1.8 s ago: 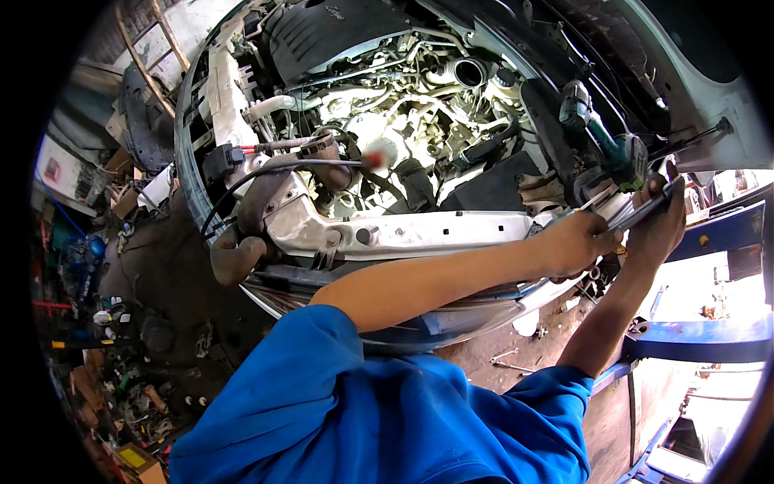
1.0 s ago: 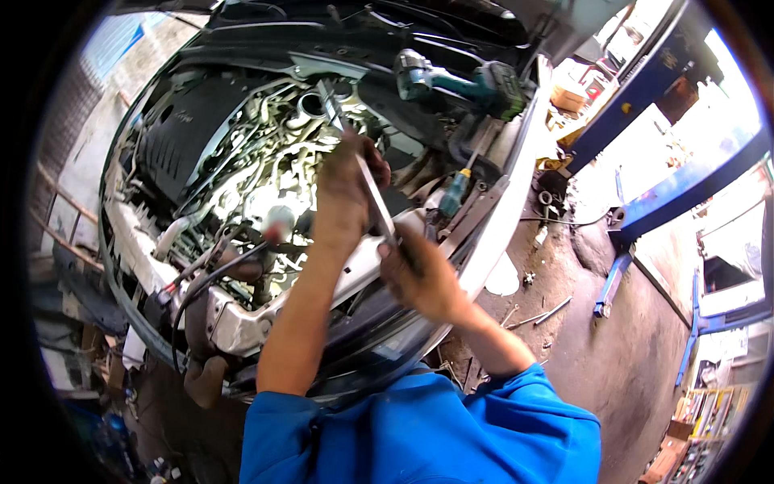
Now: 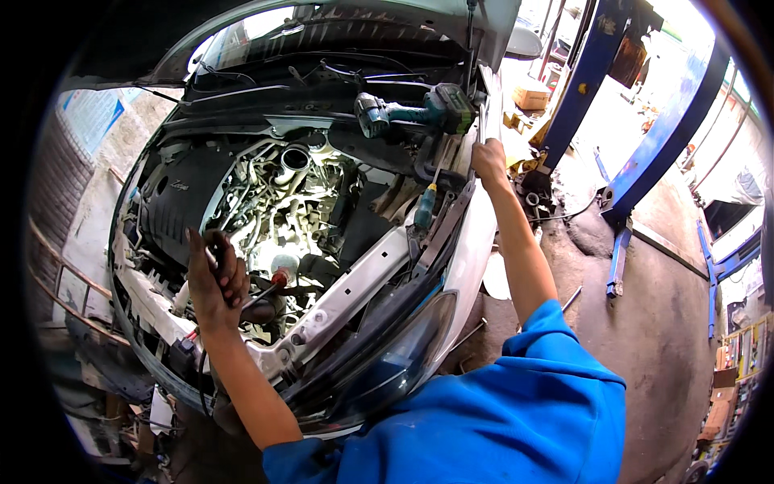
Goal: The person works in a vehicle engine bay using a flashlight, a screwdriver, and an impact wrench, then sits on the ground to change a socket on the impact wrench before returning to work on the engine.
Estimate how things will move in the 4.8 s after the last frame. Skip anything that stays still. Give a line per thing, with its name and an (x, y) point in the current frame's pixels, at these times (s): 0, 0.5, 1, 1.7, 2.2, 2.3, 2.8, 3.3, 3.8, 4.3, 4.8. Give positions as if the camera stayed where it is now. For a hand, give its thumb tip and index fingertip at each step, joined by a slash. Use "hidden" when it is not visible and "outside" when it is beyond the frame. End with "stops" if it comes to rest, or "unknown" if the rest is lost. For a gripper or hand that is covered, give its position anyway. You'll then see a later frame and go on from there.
teal cordless impact wrench: (411, 114) (411, 114) (401, 114) (401, 134) (348, 270) (346, 275) (353, 290) (343, 294) (357, 269) (352, 279) (351, 297)
chrome socket: (215, 260) (225, 287) (254, 305) (252, 285) (250, 290) (250, 290) (249, 298) (252, 301) (274, 306) (273, 309) (278, 312)
left hand: (189, 231)/(221, 242) (205, 256)/(232, 263) (234, 280)/(252, 282) (232, 270)/(246, 269) (225, 273)/(243, 273) (225, 276)/(243, 277) (242, 279)/(261, 278) (243, 291)/(265, 293) (271, 302)/(289, 304) (274, 307)/(290, 305) (285, 298)/(297, 300)
right hand: (473, 147)/(475, 153) (457, 144)/(472, 140) (414, 122)/(396, 101) (405, 140)/(377, 120) (345, 266)/(312, 257) (341, 271)/(308, 262) (344, 278)/(319, 270) (334, 281)/(314, 274) (334, 286)/(322, 279) (340, 291)/(327, 284) (343, 286)/(323, 280)

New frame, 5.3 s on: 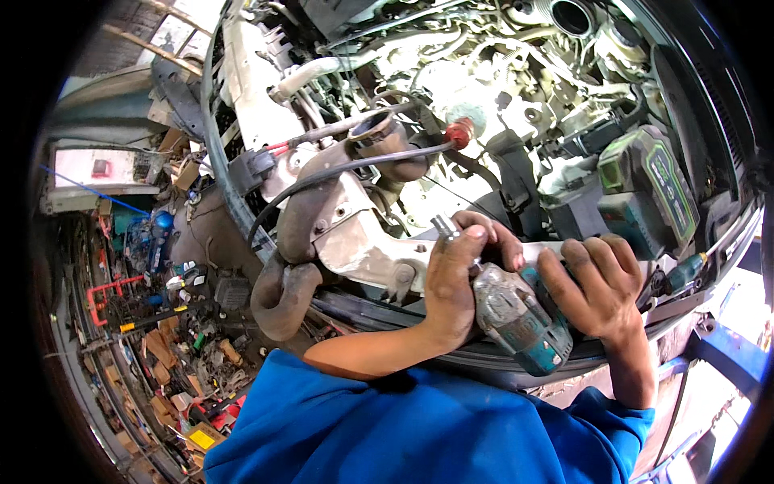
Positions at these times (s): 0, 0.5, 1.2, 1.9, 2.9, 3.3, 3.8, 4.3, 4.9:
teal cordless impact wrench: (556, 284) (559, 287) (564, 283) (571, 271) (563, 284) (561, 282) (570, 276) (575, 301) (568, 298)
chrome socket: (450, 234) (447, 232) (445, 235) (450, 238) (447, 232) (455, 223) (464, 221) (471, 243) (448, 265)
corded work light with red handle: (461, 131) (461, 131) (461, 131) (461, 131) (461, 131) (461, 131) (461, 131) (461, 131) (457, 110)
left hand: (478, 226)/(490, 237) (471, 228)/(483, 238) (468, 228)/(483, 239) (457, 225)/(474, 239) (468, 225)/(481, 238) (480, 219)/(494, 231) (489, 219)/(502, 228) (420, 169)/(453, 185) (443, 144)/(443, 132)
right hand: (559, 274)/(552, 255) (556, 275)/(551, 256) (556, 270)/(549, 255) (543, 285)/(548, 257) (551, 279)/(546, 254) (561, 276)/(549, 243) (572, 272)/(552, 232) (573, 272)/(568, 253) (561, 282)/(559, 268)

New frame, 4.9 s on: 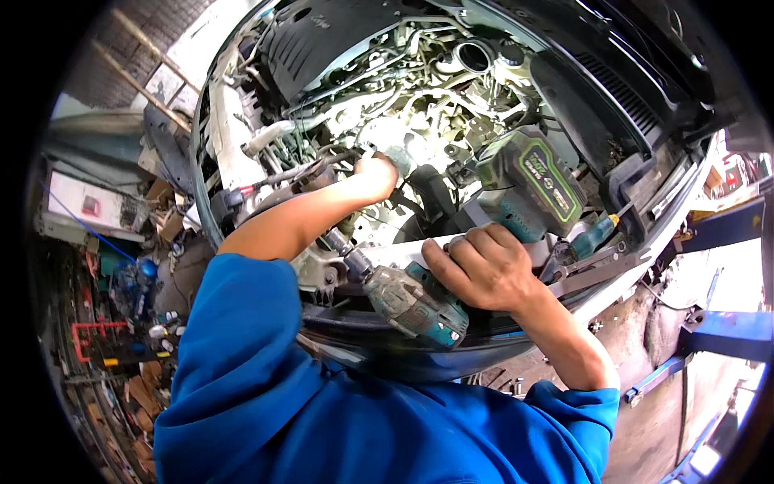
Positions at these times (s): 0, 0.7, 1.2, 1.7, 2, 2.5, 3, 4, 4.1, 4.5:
teal cordless impact wrench: (453, 272) (459, 262) (464, 269) (406, 436) (375, 459) (349, 471) (368, 476) (440, 459) (432, 468) (444, 472)
chrome socket: (346, 250) (349, 249) (350, 243) hidden hidden hidden hidden hidden hidden (419, 440)
corded work light with red handle: (389, 157) (286, 146) (287, 150) stops
left hand: (379, 186)/(379, 177) (275, 161)/(269, 148) (288, 157)/(315, 153) (198, 358)/(228, 386) (334, 386)/(345, 408) (359, 409)/(361, 421) (373, 415)/(381, 424) (321, 385)/(324, 384) (321, 389)/(325, 384) (422, 435)/(428, 429)
right hand: (447, 262)/(433, 245) (450, 264)/(436, 248) (457, 260)/(438, 246) (369, 427)/(346, 428) (372, 452)/(375, 444) (344, 469)/(353, 461) (363, 475)/(371, 468) (432, 466)/(439, 464) (426, 468)/(432, 467) (440, 462)/(446, 460)

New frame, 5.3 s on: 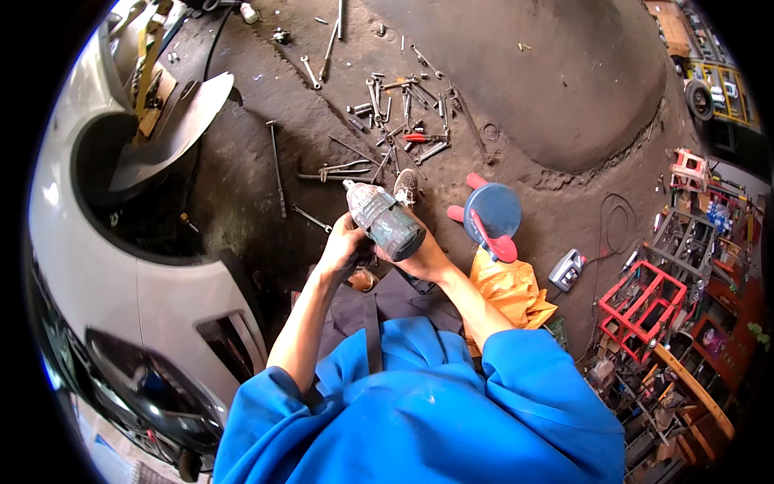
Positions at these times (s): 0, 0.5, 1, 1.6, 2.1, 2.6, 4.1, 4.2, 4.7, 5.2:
teal cordless impact wrench: (389, 230) (462, 184) (431, 159) (453, 152) (419, 119) (407, 117) (396, 89) (393, 96) (378, 117) (381, 124)
chrome socket extension bar: hidden hidden hidden hidden (381, 111) (379, 116) (359, 117) (360, 113) (364, 116) (364, 122)
slim deep chrome socket: hidden hidden hidden hidden hidden hidden (384, 86) (379, 96) (356, 103) hidden
left hand: (373, 226)/(376, 214) (311, 166)/(320, 171) (389, 141)/(386, 142) (407, 109)/(404, 107) (381, 114)/(383, 118) (377, 117)/(379, 124) (354, 106)/(364, 111) (354, 106)/(363, 106) (353, 104)/(360, 104) (352, 118)/(361, 119)
right hand: (375, 250)/(379, 217) (445, 190)/(452, 181) (418, 157)/(423, 158) (456, 137)/(456, 140) (411, 105)/(414, 107) (393, 106)/(396, 107) (387, 79)/(389, 75) (382, 87)/(385, 84) (367, 112)/(364, 109) (366, 116)/(368, 116)

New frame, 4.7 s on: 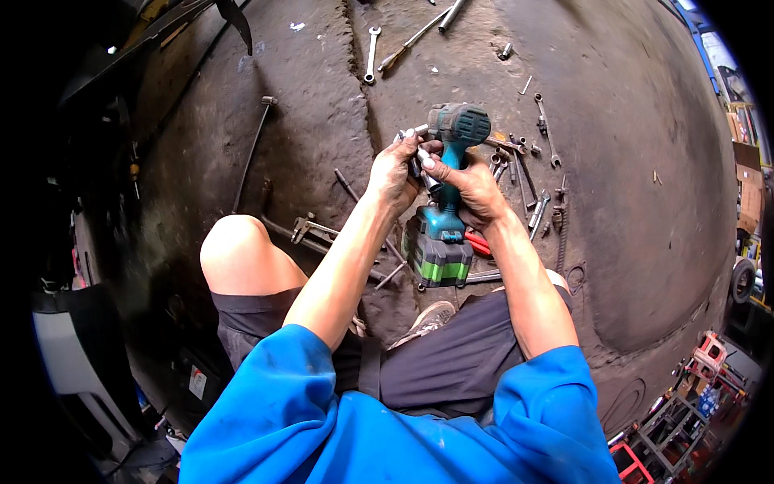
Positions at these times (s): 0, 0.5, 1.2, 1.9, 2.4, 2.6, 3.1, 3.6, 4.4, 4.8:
teal cordless impact wrench: (449, 188) (444, 201) (440, 196) (452, 186) (456, 176) (458, 176) (471, 181) (475, 164) (452, 173) (437, 182)
chrome socket extension bar: (420, 167) (411, 178) (402, 190) (399, 156) (404, 155) (404, 157) (410, 160) (418, 148) (397, 157) (393, 165)
left hand: (409, 130)/(424, 138) (395, 158)/(410, 168) (380, 170)/(397, 171) (383, 145)/(405, 147) (396, 144)/(408, 143) (397, 146)/(421, 147) (410, 145)/(435, 152) (377, 134)/(409, 138) (358, 137)/(367, 137) (356, 148)/(369, 145)
right hand: (432, 163)/(427, 151) (422, 170)/(426, 170) (415, 177)/(422, 176) (428, 169)/(433, 168) (429, 170)/(432, 170) (430, 169)/(434, 167) (438, 168)/(436, 167) (440, 156)/(445, 149) (424, 185)/(431, 167) (416, 193)/(419, 182)

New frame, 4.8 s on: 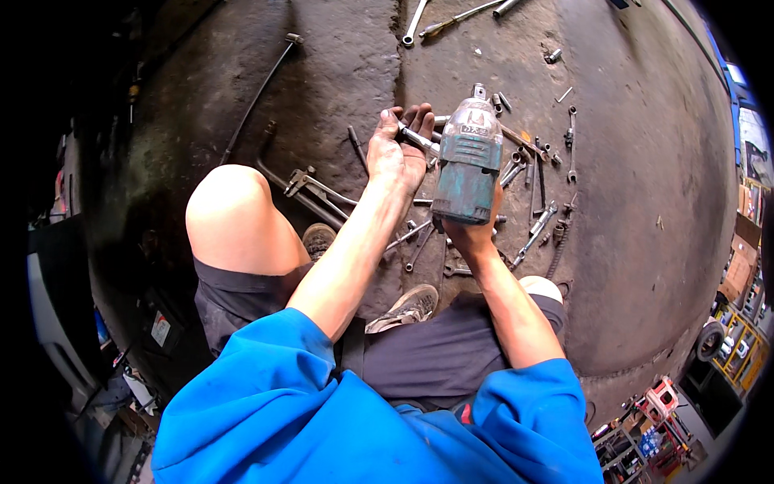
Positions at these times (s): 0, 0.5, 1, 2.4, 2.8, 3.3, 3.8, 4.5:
teal cordless impact wrench: (467, 172) (471, 170) (438, 204) (434, 196) (442, 226) outside hidden hidden
chrome socket extension bar: (417, 138) (422, 138) (364, 102) (356, 97) (345, 113) hidden hidden hidden
left hand: (381, 110)/(397, 110) (389, 107)/(404, 108) (320, 72)/(338, 77) (357, 62)/(358, 79) (348, 82)/(356, 102) unknown
right hand: (441, 177)/(448, 166) (436, 176)/(447, 164) (408, 223)/(410, 195) (411, 218)/(412, 207) (410, 234)/(411, 210) outside/(177, 438) unknown

